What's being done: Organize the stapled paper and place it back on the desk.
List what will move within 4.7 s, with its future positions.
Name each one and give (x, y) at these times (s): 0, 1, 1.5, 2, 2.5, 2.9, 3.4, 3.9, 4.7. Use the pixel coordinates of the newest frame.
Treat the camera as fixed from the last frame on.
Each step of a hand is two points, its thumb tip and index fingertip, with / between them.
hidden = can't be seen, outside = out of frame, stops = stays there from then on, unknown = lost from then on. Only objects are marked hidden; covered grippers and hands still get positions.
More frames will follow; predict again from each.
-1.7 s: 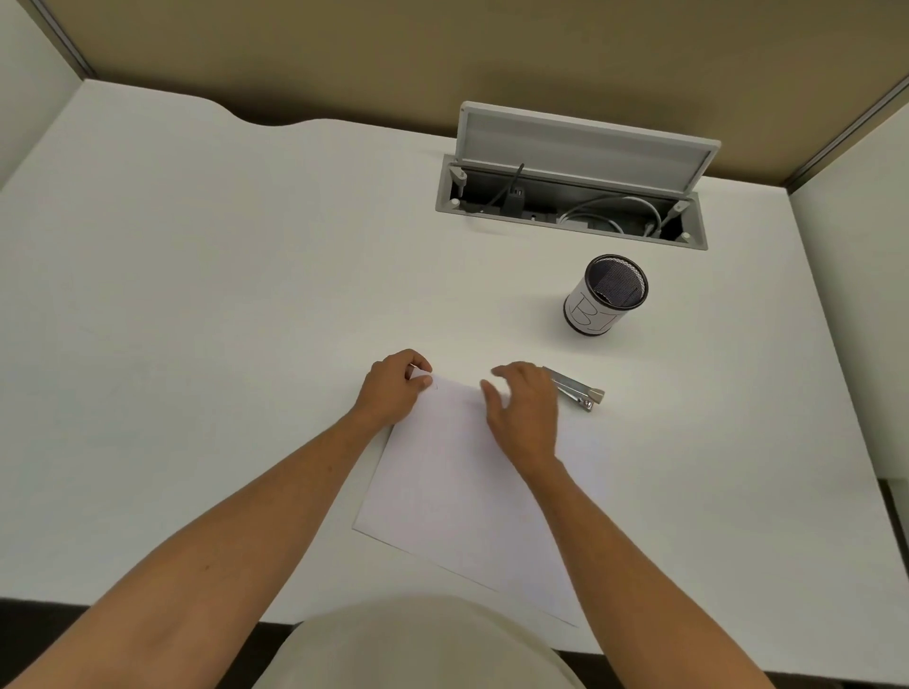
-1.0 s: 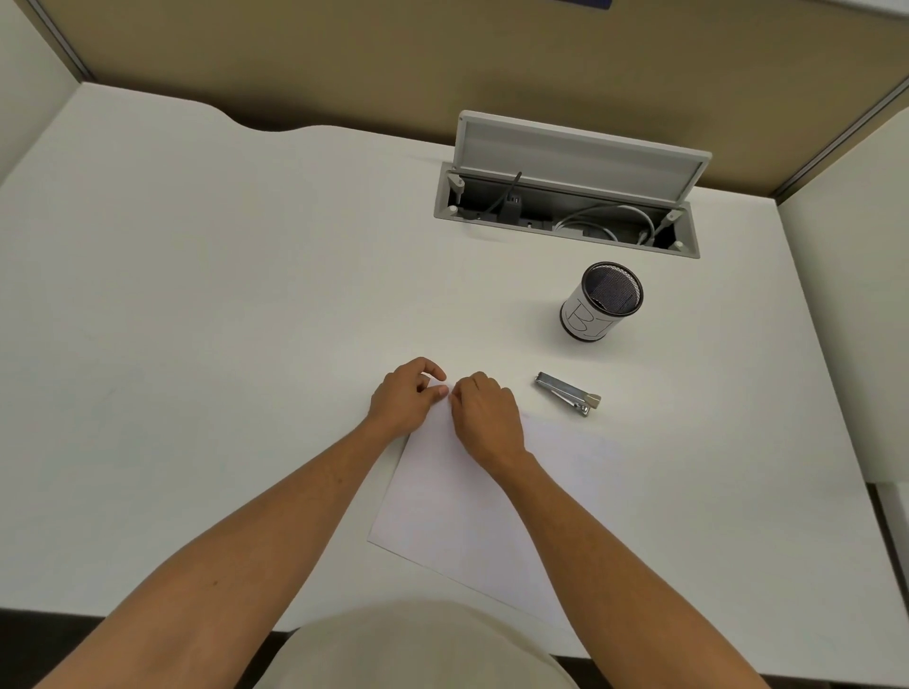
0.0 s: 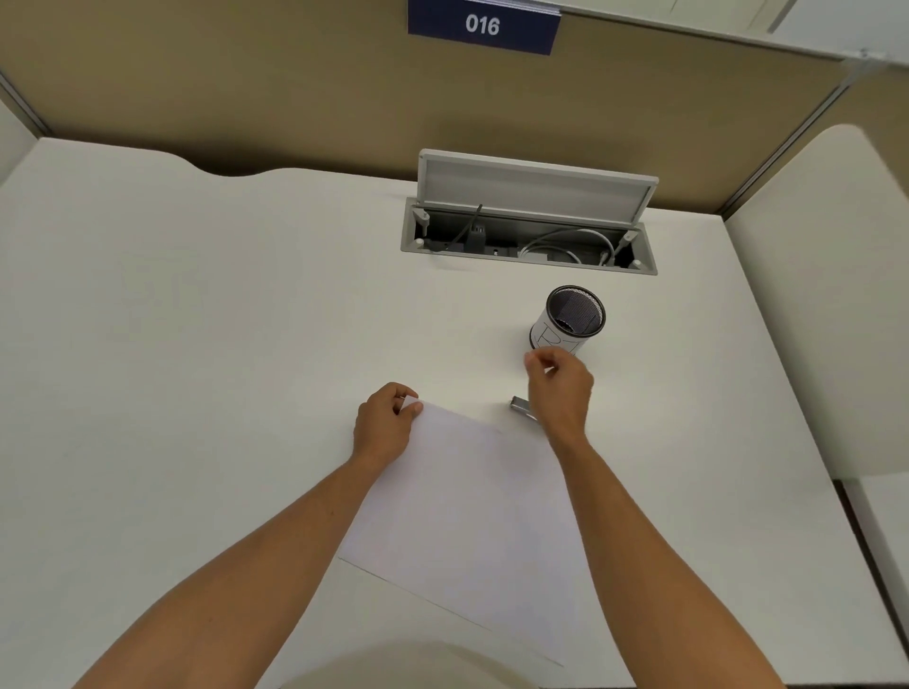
stack of white paper: (469, 523) (475, 514) (467, 522) (426, 470) (448, 442) (467, 400) (450, 415) (446, 402) (469, 385)
left hand: (416, 404)/(413, 399) (413, 405)/(413, 405) (407, 408)/(409, 408) (359, 373)/(360, 373) (340, 352)/(337, 353) (356, 368)/(330, 332) (356, 399)/(338, 373) (363, 403)/(340, 375) (385, 426)/(375, 400)
right hand: (532, 357)/(527, 360) (599, 311)/(597, 297) (500, 387)/(500, 371) (510, 448)/(519, 422) (548, 433)/(555, 397) (554, 407)/(565, 383) (529, 427)/(547, 400) (521, 436)/(532, 410) (489, 444)/(503, 420)

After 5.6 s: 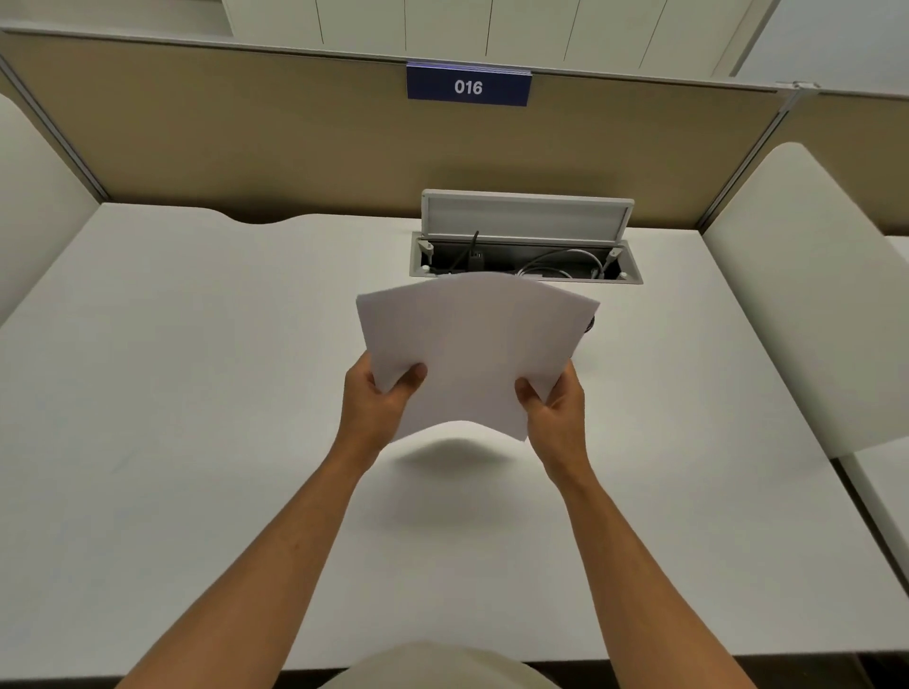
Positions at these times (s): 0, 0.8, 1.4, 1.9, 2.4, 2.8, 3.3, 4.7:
stack of white paper: (469, 355) (467, 376) (446, 414) (420, 433) (420, 435) (416, 431) (398, 414) (391, 403)
small metal stapler: hidden (548, 407) (548, 407) (548, 407) (534, 410) (550, 416) (537, 447) (445, 524)
left hand: (422, 365)/(413, 346) (423, 396)/(420, 386) (415, 427)/(411, 415) (393, 445)/(387, 438) (392, 447)/(386, 439) (392, 444)/(386, 437) (386, 431)/(377, 424) (388, 421)/(379, 413)
right hand: (519, 385)/(532, 349) (511, 423)/(514, 403) (506, 453)/(507, 443) (566, 414)/(566, 407) (545, 422)/(551, 423) (570, 407)/(559, 418) (536, 419)/(525, 436) (435, 502)/(428, 519)

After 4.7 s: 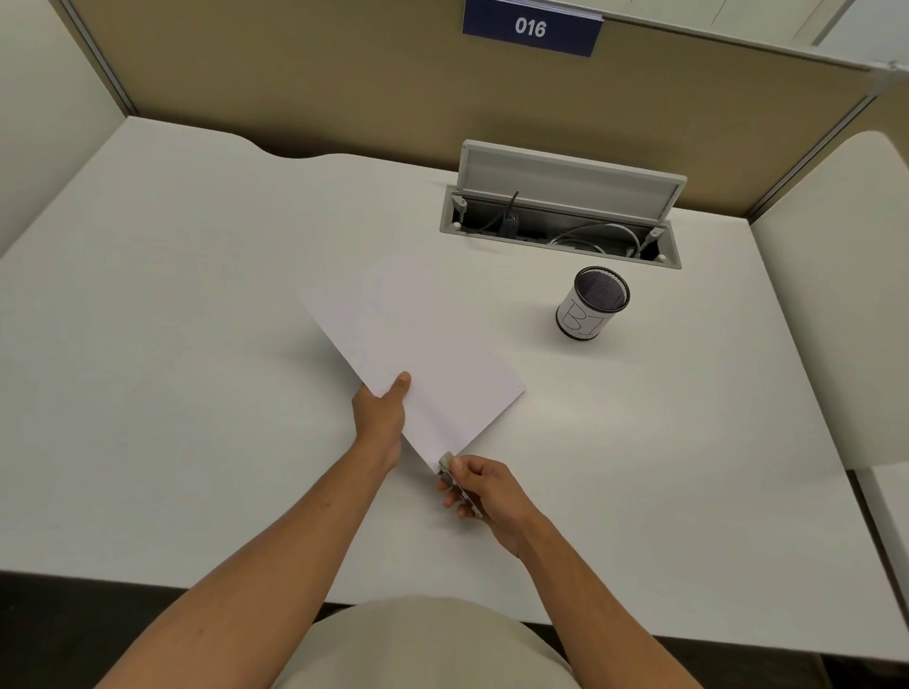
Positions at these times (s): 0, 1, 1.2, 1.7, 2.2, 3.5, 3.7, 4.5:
stack of white paper: (412, 358) (412, 361) (407, 361) (422, 384) (432, 378) (461, 359) (457, 384) (446, 396)
small metal stapler: (460, 483) (464, 482) (489, 465) (548, 427) (536, 420) stops
left hand: (407, 376)/(399, 367) (409, 376)/(399, 367) (404, 378)/(395, 370) (408, 386)/(399, 374) (418, 362)/(414, 351) (433, 348)/(381, 312) (416, 373)/(390, 336) (406, 391)/(392, 358)
right hand: (448, 461)/(438, 476) (453, 459)/(447, 474) (481, 454)/(479, 457) (542, 433)/(552, 419) (542, 408)/(554, 388) (519, 352)/(520, 368) (514, 377)/(517, 399) (526, 431)/(544, 403)

